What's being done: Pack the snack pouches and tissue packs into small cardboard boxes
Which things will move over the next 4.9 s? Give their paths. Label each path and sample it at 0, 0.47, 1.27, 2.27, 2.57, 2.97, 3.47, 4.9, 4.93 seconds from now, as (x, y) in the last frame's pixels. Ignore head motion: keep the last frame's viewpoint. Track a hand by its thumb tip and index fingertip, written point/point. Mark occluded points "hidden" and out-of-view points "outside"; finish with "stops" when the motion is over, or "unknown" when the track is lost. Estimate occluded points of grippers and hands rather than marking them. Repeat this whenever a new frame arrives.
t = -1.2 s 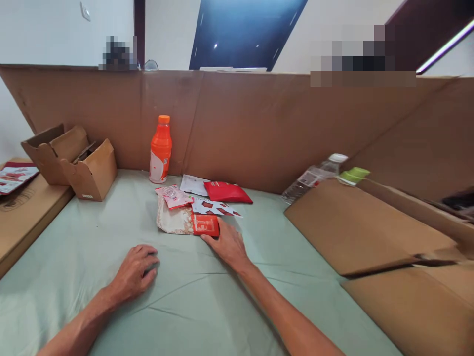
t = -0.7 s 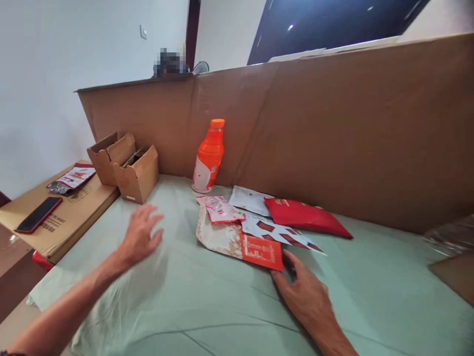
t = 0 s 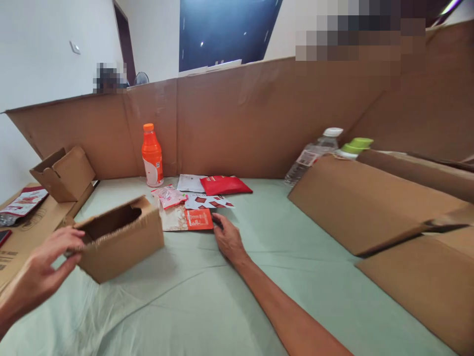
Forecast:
small cardboard box: (120, 240) (154, 274) (137, 282) (144, 275) (150, 275) (143, 273) (121, 307) (124, 304) (127, 300)
beige and orange nut pouch: (188, 220) (191, 218) (191, 218) (191, 218) (199, 211) (198, 216) (301, 295) (243, 207) (212, 206)
left hand: (78, 251)/(85, 246) (90, 302)/(110, 311) (70, 344)/(86, 319) (112, 286)/(117, 252) (111, 287)/(118, 255) (108, 277)/(112, 250) outside (93, 309)/(108, 289) (93, 306)/(110, 290)
right hand: (216, 227)/(209, 214) (230, 223)/(219, 214) (163, 277)/(156, 244) (199, 236)/(190, 220) (186, 221)/(179, 215) (210, 215)/(202, 216) (390, 332)/(361, 334) (228, 221)/(253, 231) (228, 221)/(253, 231)

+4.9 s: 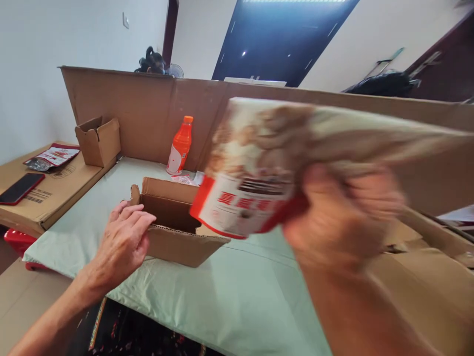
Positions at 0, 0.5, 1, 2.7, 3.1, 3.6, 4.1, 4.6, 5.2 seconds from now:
small cardboard box: (176, 226) (172, 225) (179, 215) (181, 219) (179, 219) (180, 218) (182, 216) (185, 220) (191, 220)
beige and orange nut pouch: (270, 168) (175, 217) hidden (187, 229) stops
white pouch with brown squares: (228, 191) (228, 191) (228, 191) (164, 219) (179, 221) stops
pink snack pouch: (183, 180) (183, 180) (183, 180) (183, 180) (183, 180) (185, 180) (221, 192) (285, 177) (243, 231)
left hand: (143, 229)/(157, 222) (144, 227)/(149, 236) (148, 227)/(156, 234) (140, 233)/(156, 227) (140, 238)/(162, 225) unknown
right hand: (298, 166)/(312, 175) (187, 203)/(188, 213) (165, 223)/(159, 229) (190, 214)/(178, 220) (206, 204)/(193, 205) (189, 195)/(190, 179) (221, 188)/(217, 192) (284, 186)/(291, 181) (241, 232)/(239, 229)

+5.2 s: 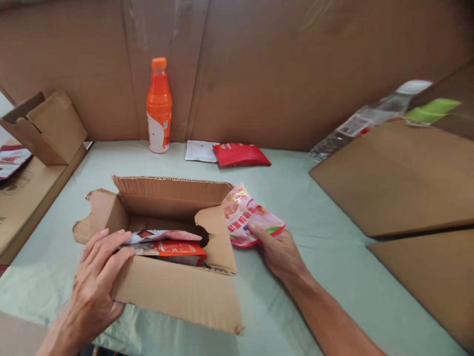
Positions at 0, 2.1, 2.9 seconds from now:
small cardboard box: (167, 247) (156, 238) (157, 248)
white pouch with brown squares: (201, 151) (191, 135) (148, 224)
pink snack pouch: (248, 218) (199, 182) (199, 182)
left hand: (119, 269)/(135, 254) (129, 279)/(134, 250) (119, 277)/(134, 259)
right hand: (245, 223)/(243, 216) (203, 142)/(197, 144) (173, 216)/(167, 226)

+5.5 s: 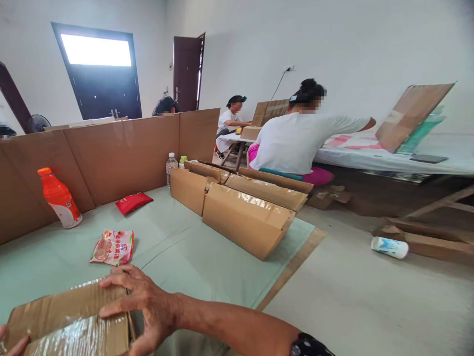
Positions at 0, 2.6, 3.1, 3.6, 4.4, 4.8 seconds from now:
small cardboard box: (70, 321) (183, 205) stops
small cardboard box: outside outside outside outside (85, 341) outside
pink snack pouch: (113, 247) (113, 247) (110, 265) (108, 256) stops
red snack pouch: (133, 203) (133, 203) (133, 203) (133, 203) (133, 203) (132, 215)
right hand: outside/(101, 318) (185, 248)/(184, 245) (122, 250)/(130, 240) (123, 244)/(126, 237) (124, 239)/(125, 235) (139, 221)/(135, 212)

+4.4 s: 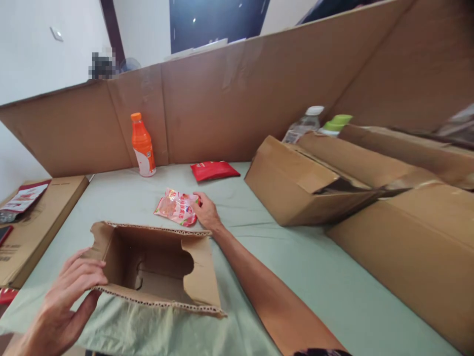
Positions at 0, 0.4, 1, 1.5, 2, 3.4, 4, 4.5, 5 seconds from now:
small cardboard box: (152, 267) (162, 288) (152, 279) (119, 327) (119, 327) (155, 308) (162, 294) (162, 298) (162, 302)
pink snack pouch: (179, 207) (176, 209) (176, 209) (176, 209) (176, 209) (176, 209) (176, 209) (176, 214) (182, 258)
red snack pouch: (214, 171) (209, 175) (216, 163) (256, 151) (90, 219) (146, 283) (171, 303) (171, 305) (170, 307)
left hand: (92, 285)/(107, 284) (92, 304)/(112, 296) (97, 310)/(111, 291) (118, 313)/(98, 221) (100, 256)/(104, 223) (103, 310)/(104, 323) (134, 342)/(146, 325) unknown
right hand: (191, 197)/(192, 194) (212, 185)/(210, 173) (221, 155)/(218, 155) (263, 60)/(272, 35) (61, 296)/(58, 225) (172, 278)/(171, 282) (196, 199)/(195, 198) (175, 208)/(185, 212) (206, 277)/(193, 299)

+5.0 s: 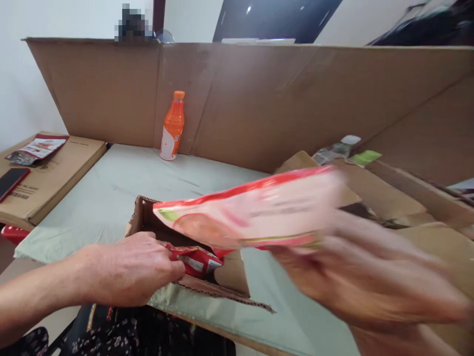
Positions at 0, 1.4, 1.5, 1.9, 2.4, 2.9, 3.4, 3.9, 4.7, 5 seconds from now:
small cardboard box: (196, 252) (190, 248) (191, 248) (185, 245) (215, 246) (377, 293) (364, 269) (376, 280) stops
pink snack pouch: (248, 213) (183, 236) hidden hidden hidden hidden hidden hidden hidden hidden
left hand: (156, 272)/(174, 286) (138, 244)/(146, 220) (137, 233)/(140, 209) (136, 243)/(146, 219) (168, 240)/(170, 216) (319, 239)/(308, 211) (298, 263)/(312, 241) (202, 234)/(211, 227) (201, 247)/(203, 237) (198, 245)/(201, 237)
right hand: (260, 234)/(262, 241) (222, 208)/(215, 213) (227, 232)/(215, 233) (223, 304)/(211, 240) (259, 296)/(260, 245) (457, 344)/outside (428, 306)/outside (254, 287)/(248, 273) (223, 263)/(219, 250) (222, 263)/(219, 251)

